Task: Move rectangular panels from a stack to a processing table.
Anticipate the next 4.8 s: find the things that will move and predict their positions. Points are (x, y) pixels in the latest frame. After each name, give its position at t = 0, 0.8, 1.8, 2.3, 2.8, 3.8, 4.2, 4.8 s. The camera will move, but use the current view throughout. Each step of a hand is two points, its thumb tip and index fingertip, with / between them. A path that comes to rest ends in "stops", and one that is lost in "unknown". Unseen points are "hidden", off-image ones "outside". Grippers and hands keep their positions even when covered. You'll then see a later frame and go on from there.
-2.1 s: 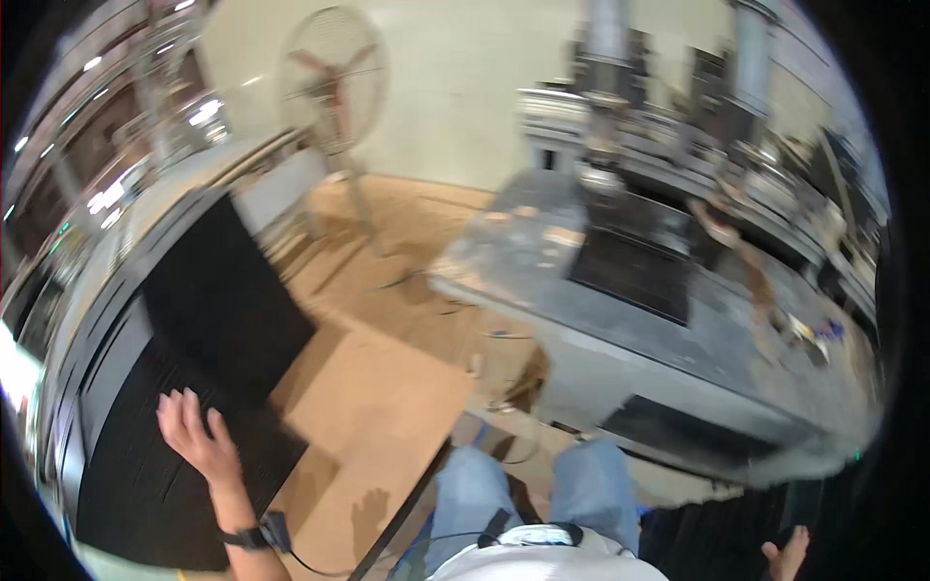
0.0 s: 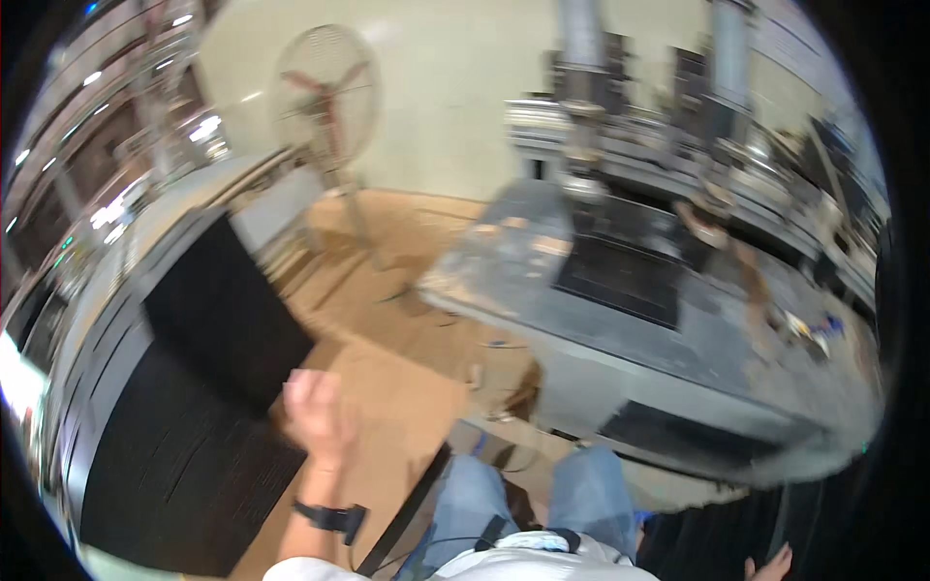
black rectangular panel: (619, 280) (583, 364) (323, 397) (336, 395) (336, 395) hidden hidden hidden
black rectangular panel: hidden (680, 329) (626, 282) (626, 282) (574, 357) (328, 398) stops
black rectangular panel: hidden hidden hidden (785, 526) (656, 318) (628, 281) (628, 281) (549, 389)
black rectangular panel: hidden hidden hidden hidden hidden hidden (775, 534) (652, 310)
left hand: (344, 399)/(327, 376) (553, 400)/(573, 381) (351, 420)/(330, 400) (599, 329)/(599, 296) (561, 389)/(566, 370) (353, 419)/(327, 399) (605, 332)/(605, 300) (512, 412)/(531, 394)

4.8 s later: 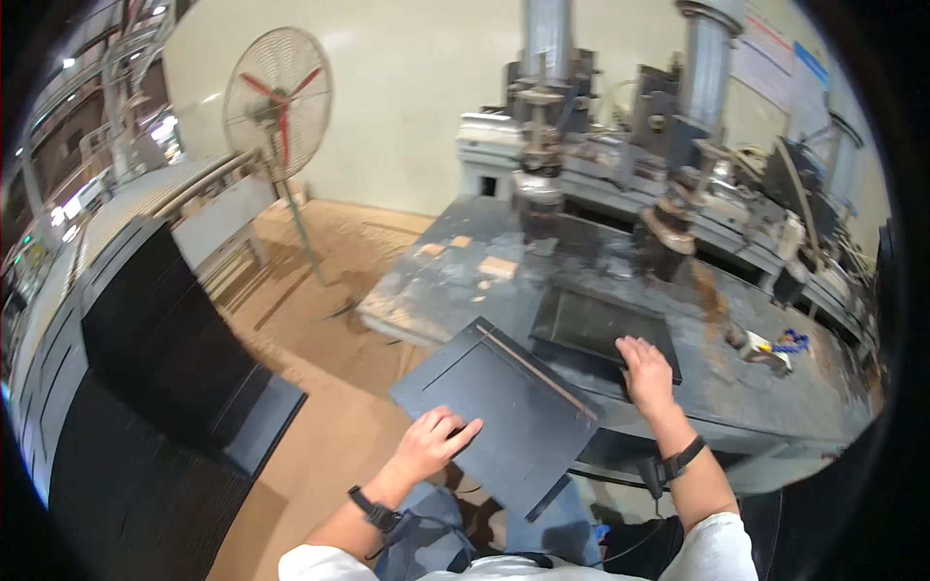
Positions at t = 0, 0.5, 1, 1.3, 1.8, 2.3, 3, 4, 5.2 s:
black rectangular panel: (497, 414) (259, 411) (265, 413) (257, 423) (257, 423) (257, 423) hidden hidden hidden
black rectangular panel: (604, 331) (570, 292) (575, 301) (575, 301) (534, 329) (312, 416) (252, 422) (256, 418) hidden
black rectangular panel: hidden hidden hidden (743, 547) (635, 358) (580, 292) (568, 301) (432, 434) (257, 415)
left hand: (459, 440)/(479, 422) (271, 433)/(266, 413) (283, 442)/(246, 415) (414, 379)/(408, 355) (551, 388)/(545, 354) (304, 451)/(306, 428) (297, 423)/(278, 401) (392, 461)/(412, 445) (444, 382)/(449, 363)
right hand: (625, 372)/(621, 345) (604, 338)/(606, 309) (739, 542)/(771, 514) outside/(735, 564) (682, 408)/(670, 381) (602, 339)/(602, 314) (710, 570)/(752, 545) (598, 359)/(600, 332) outside/(731, 571)

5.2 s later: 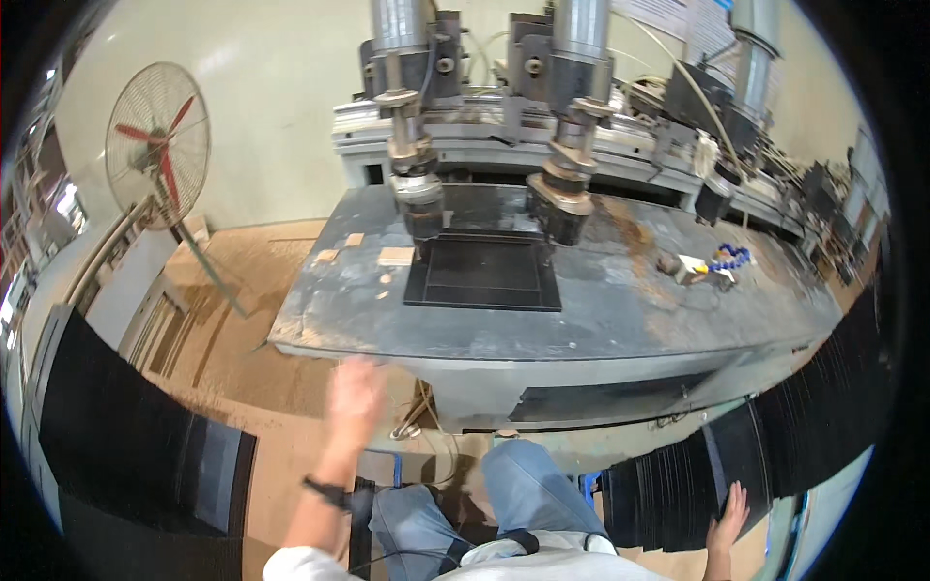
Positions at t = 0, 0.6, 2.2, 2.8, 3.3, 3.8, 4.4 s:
black rectangular panel: (482, 272) (448, 373) (210, 473) (210, 473) hidden hidden hidden
black rectangular panel: (738, 465) (547, 314) (484, 274) (393, 449) (201, 475) stops
black rectangular panel: hidden hidden (711, 393) (506, 280) (484, 265) (482, 271) (481, 278)
black rectangular panel: hidden hidden hidden hidden hidden (732, 459) (656, 357)
left hand: (376, 390)/(373, 369) (443, 411)/(447, 382) (517, 319)/(489, 285) (368, 487)/(382, 469) (232, 487)/(213, 468) (254, 453)/(228, 429) (506, 329)/(477, 293)
right hand: (716, 523)/(735, 489) (606, 348)/(589, 328) (722, 468)/(730, 433) (525, 322)/(522, 298) (516, 311)/(509, 277) (708, 520)/(742, 479) (712, 423)/(704, 393)

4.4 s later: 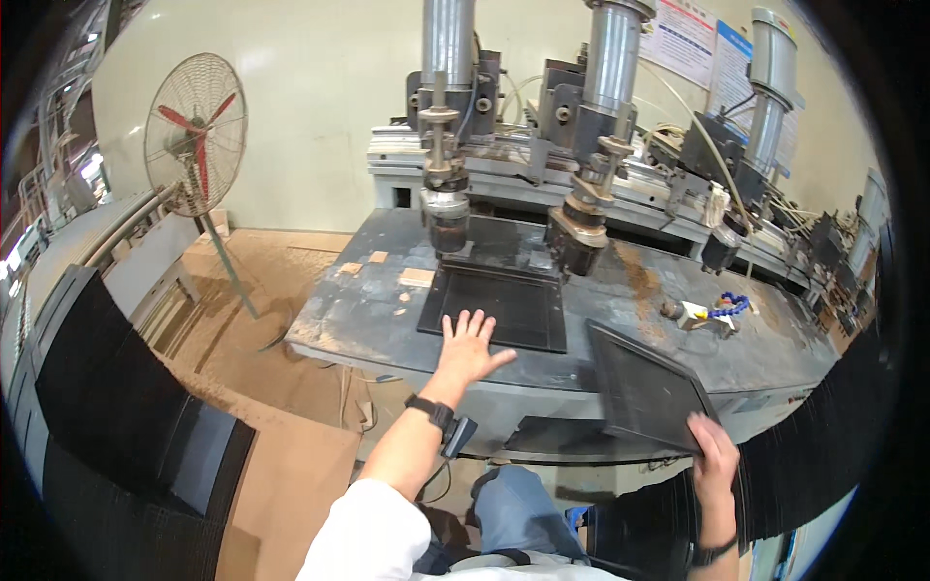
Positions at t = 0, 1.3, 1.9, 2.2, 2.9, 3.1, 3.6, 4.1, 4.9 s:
black rectangular panel: (494, 305) (198, 459) (200, 453) (200, 453) hidden hidden hidden hidden hidden
black rectangular panel: (651, 389) (492, 302) (493, 308) (443, 409) (198, 449) (198, 447) (197, 451) (197, 451) hidden
black rectangular panel: hidden hidden (672, 402) (551, 333) (494, 300) (494, 300) (494, 300) (457, 391) (196, 447)
black rectangular panel: hidden hidden hidden hidden hidden hidden (708, 490) (542, 334) (499, 299)
left hand: (513, 354)/(489, 318) (231, 465)/(212, 447) (523, 359)/(499, 322) (413, 444)/(432, 423) (231, 471)/(200, 456) (224, 473)/(194, 455) (507, 347)/(492, 314) (441, 426)/(451, 405) (230, 472)/(191, 451)
right hand: (700, 452)/(694, 422) (700, 505)/(730, 472) (705, 468)/(701, 438) (576, 358)/(562, 340) (561, 360)/(557, 317) (669, 447)/(688, 409) (691, 547)/(710, 518) (605, 376)/(593, 350) (608, 358)/(609, 330)

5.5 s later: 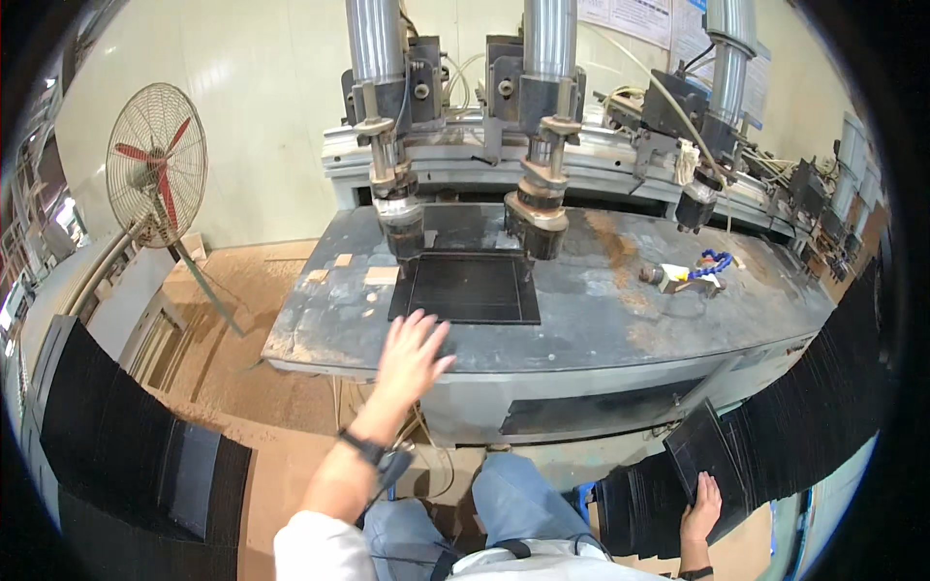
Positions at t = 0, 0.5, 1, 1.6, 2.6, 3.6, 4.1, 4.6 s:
black rectangular panel: (465, 286) (433, 353) (232, 477) (189, 472) (182, 478) hidden hidden hidden
black rectangular panel: (708, 465) (565, 331) (473, 277) (469, 287) (424, 401) (178, 476) stops
black rectangular panel: hidden hidden hidden hidden (519, 313) (462, 289) (461, 289) (386, 446)
black rectangular panel: hidden hidden hidden hidden hidden hidden (701, 397) (486, 303)
left hand: (442, 361)/(436, 326) (456, 407)/(448, 372) (246, 513)/(239, 495) (219, 490)/(194, 473) (402, 440)/(411, 413) (222, 470)/(195, 454) (487, 331)/(462, 299) (360, 480)/(367, 465)
right hand: (694, 505)/(709, 474) (611, 365)/(590, 347) (488, 321)/(482, 297) (672, 460)/(699, 420) (552, 343)/(537, 320) (687, 490)/(715, 456) (718, 470)/(724, 436) (516, 338)/(507, 312)

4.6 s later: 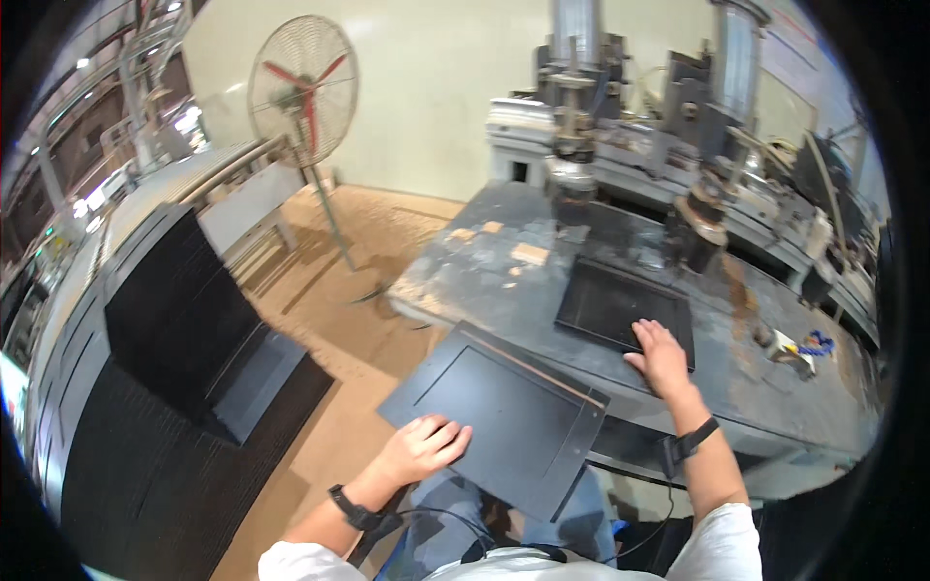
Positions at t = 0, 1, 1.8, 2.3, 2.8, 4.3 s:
black rectangular panel: (494, 417) (255, 376) (255, 376) hidden hidden hidden
black rectangular panel: (625, 312) (602, 289) (562, 369) (279, 373) (253, 369) hidden
black rectangular panel: hidden (727, 556) (664, 343) (612, 283) (603, 289) (273, 373)
left hand: (454, 441)/(469, 429) (347, 378)/(339, 352) (546, 409)/(566, 380) (279, 407)/(278, 384) (266, 391)/(243, 374) (275, 406)/(271, 383)
right hand: (642, 355)/(643, 328) (684, 578)/(731, 554) (688, 380)/(680, 355) (621, 330)/(625, 305) (713, 523)/(750, 497) (630, 332)/(632, 307)

